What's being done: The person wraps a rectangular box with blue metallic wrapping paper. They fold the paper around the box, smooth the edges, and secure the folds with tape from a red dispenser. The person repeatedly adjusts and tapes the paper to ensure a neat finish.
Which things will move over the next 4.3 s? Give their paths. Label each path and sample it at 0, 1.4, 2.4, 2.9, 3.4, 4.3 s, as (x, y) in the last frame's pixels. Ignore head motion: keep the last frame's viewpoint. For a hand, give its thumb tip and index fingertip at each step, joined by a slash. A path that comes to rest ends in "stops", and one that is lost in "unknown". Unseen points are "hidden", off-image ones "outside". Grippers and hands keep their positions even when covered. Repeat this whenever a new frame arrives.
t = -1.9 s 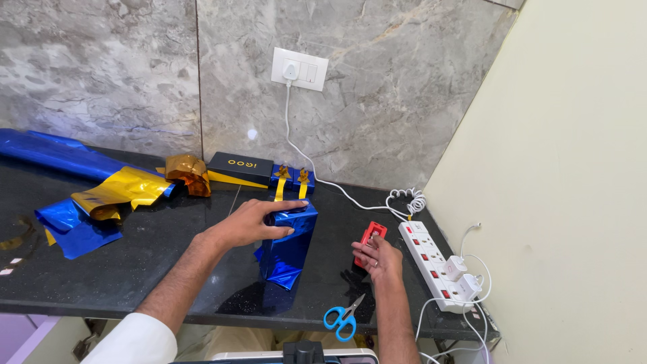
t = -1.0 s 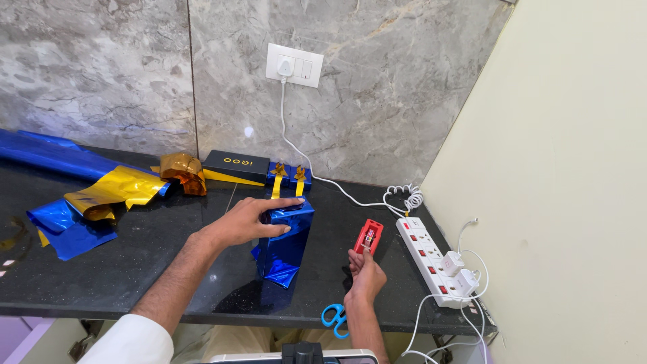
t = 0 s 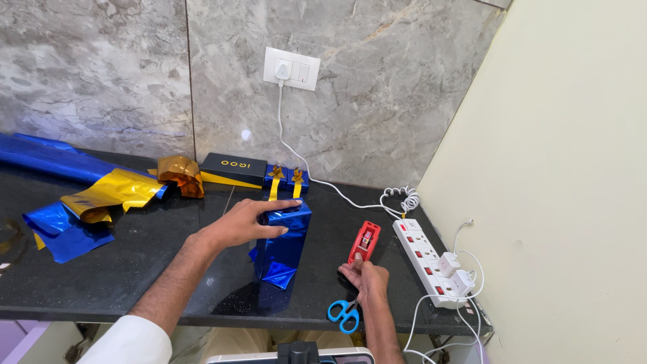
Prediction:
right hand: (357, 258)/(353, 263) (300, 205)/(297, 216) (299, 208)/(296, 220) (311, 205)/(298, 226) (316, 203)/(296, 227) (317, 203)/(297, 227)

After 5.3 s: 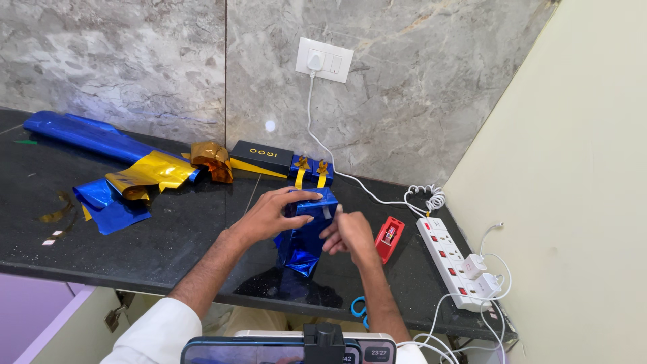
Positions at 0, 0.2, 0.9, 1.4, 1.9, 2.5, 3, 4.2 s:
box wrapped in blue metallic paper: (304, 232) (303, 229) (274, 215) (281, 224) (216, 220) (262, 226) (281, 239) (323, 242)
piece of clear tape: (327, 212) (327, 212) (239, 167) (245, 182) hidden hidden hidden hidden
left hand: (309, 222)/(318, 195) (305, 218)/(312, 191) (236, 181)/(247, 162) (240, 191)/(247, 168) (198, 182)/(230, 167) (236, 175)/(258, 176) (258, 189)/(278, 190) (286, 196)/(289, 195)
right hand: (339, 205)/(323, 234) (341, 222)/(323, 248) (356, 216)/(335, 233) (354, 204)/(331, 221) (345, 203)/(321, 220) (342, 203)/(318, 220) (343, 204)/(320, 222) (320, 215)/(312, 217)

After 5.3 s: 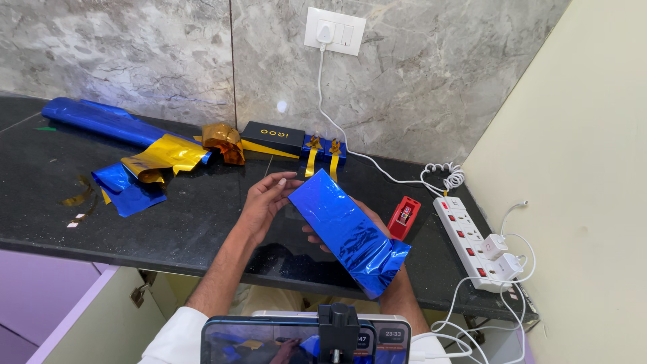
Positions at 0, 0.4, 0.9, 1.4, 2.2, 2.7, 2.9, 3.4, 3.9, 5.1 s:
box wrapped in blue metallic paper: (346, 231) (347, 229) (323, 221) (313, 205) (311, 210) (312, 211) stops
left hand: (284, 180)/(296, 174) (284, 179)/(295, 174) (299, 176)/(305, 161) (296, 175)/(309, 167) (303, 179)/(310, 176) (308, 184)/(315, 180) stops
right hand: (341, 203)/(319, 203) (351, 198)/(322, 202) (329, 206)/(331, 182) (294, 220)/(344, 170) (317, 212)/(324, 192) (328, 201)/(336, 183) (335, 206)/(339, 199) (404, 216)/(408, 217) (401, 217)/(401, 213) (401, 216)/(403, 215)

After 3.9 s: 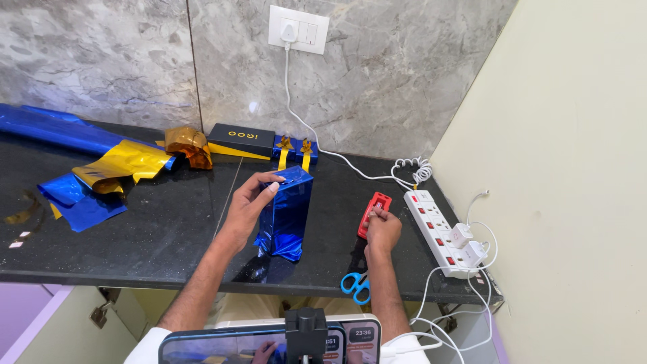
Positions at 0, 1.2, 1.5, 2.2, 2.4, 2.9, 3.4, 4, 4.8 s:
piece of clear tape: hidden hidden hidden hidden (319, 192) (286, 186) (283, 188) (286, 193) (289, 197)
left hand: (275, 187)/(282, 183) (275, 187)/(281, 183) (276, 188)/(283, 183) (274, 189)/(281, 184) (275, 191)/(281, 187) (274, 192)/(279, 186) (274, 194)/(271, 174) (276, 195)/(284, 187) (275, 194)/(283, 186)
right hand: (372, 213)/(372, 209) (373, 211)/(374, 211) (372, 212)/(378, 216) (350, 210)/(363, 209) (329, 195)/(339, 189) (296, 177)/(311, 169) (300, 170)/(306, 173) (302, 168)/(302, 176) (303, 176)/(308, 184)

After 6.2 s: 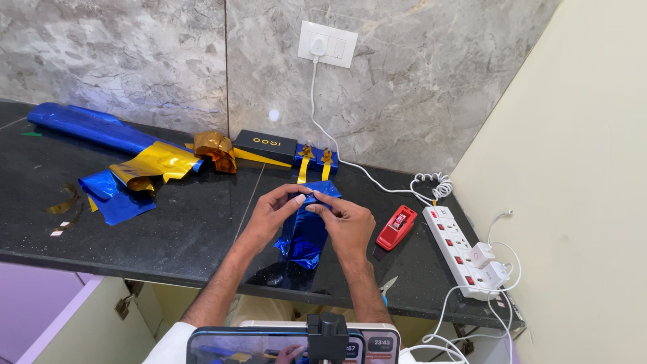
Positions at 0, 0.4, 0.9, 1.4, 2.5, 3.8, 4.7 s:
right hand: (309, 207)/(320, 189) (312, 207)/(323, 185) (315, 204)/(324, 204) (307, 210)/(313, 208) (387, 221)/(394, 224) (394, 220)/(390, 223) (390, 229)/(382, 233)

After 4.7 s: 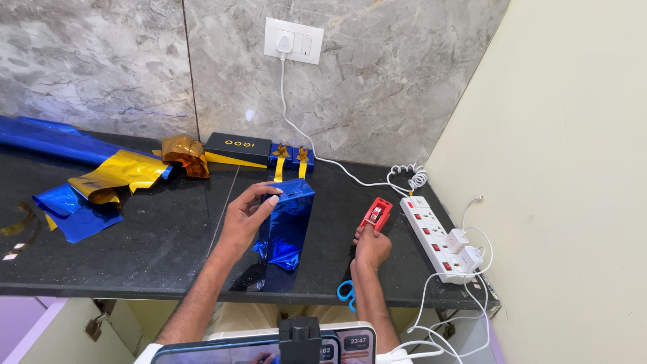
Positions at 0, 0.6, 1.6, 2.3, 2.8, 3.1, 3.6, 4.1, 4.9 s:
piece of clear tape: hidden hidden (292, 194) (307, 186) (290, 189) (288, 187) (284, 183) stops
left hand: (276, 202)/(279, 195) (277, 203)/(280, 195) (280, 204)/(290, 190) (278, 201)/(281, 184) (284, 191)/(285, 191) (283, 190)/(283, 190) (279, 182)/(275, 185) (280, 182)/(276, 186) (283, 184)/(279, 181)
right hand: (369, 224)/(361, 228) (359, 218)/(348, 225) (324, 158)/(294, 200) (321, 155)/(309, 180) (307, 163)/(293, 188) (303, 165)/(291, 189) (291, 164)/(291, 186) (296, 162)/(291, 180) (300, 165)/(289, 179)

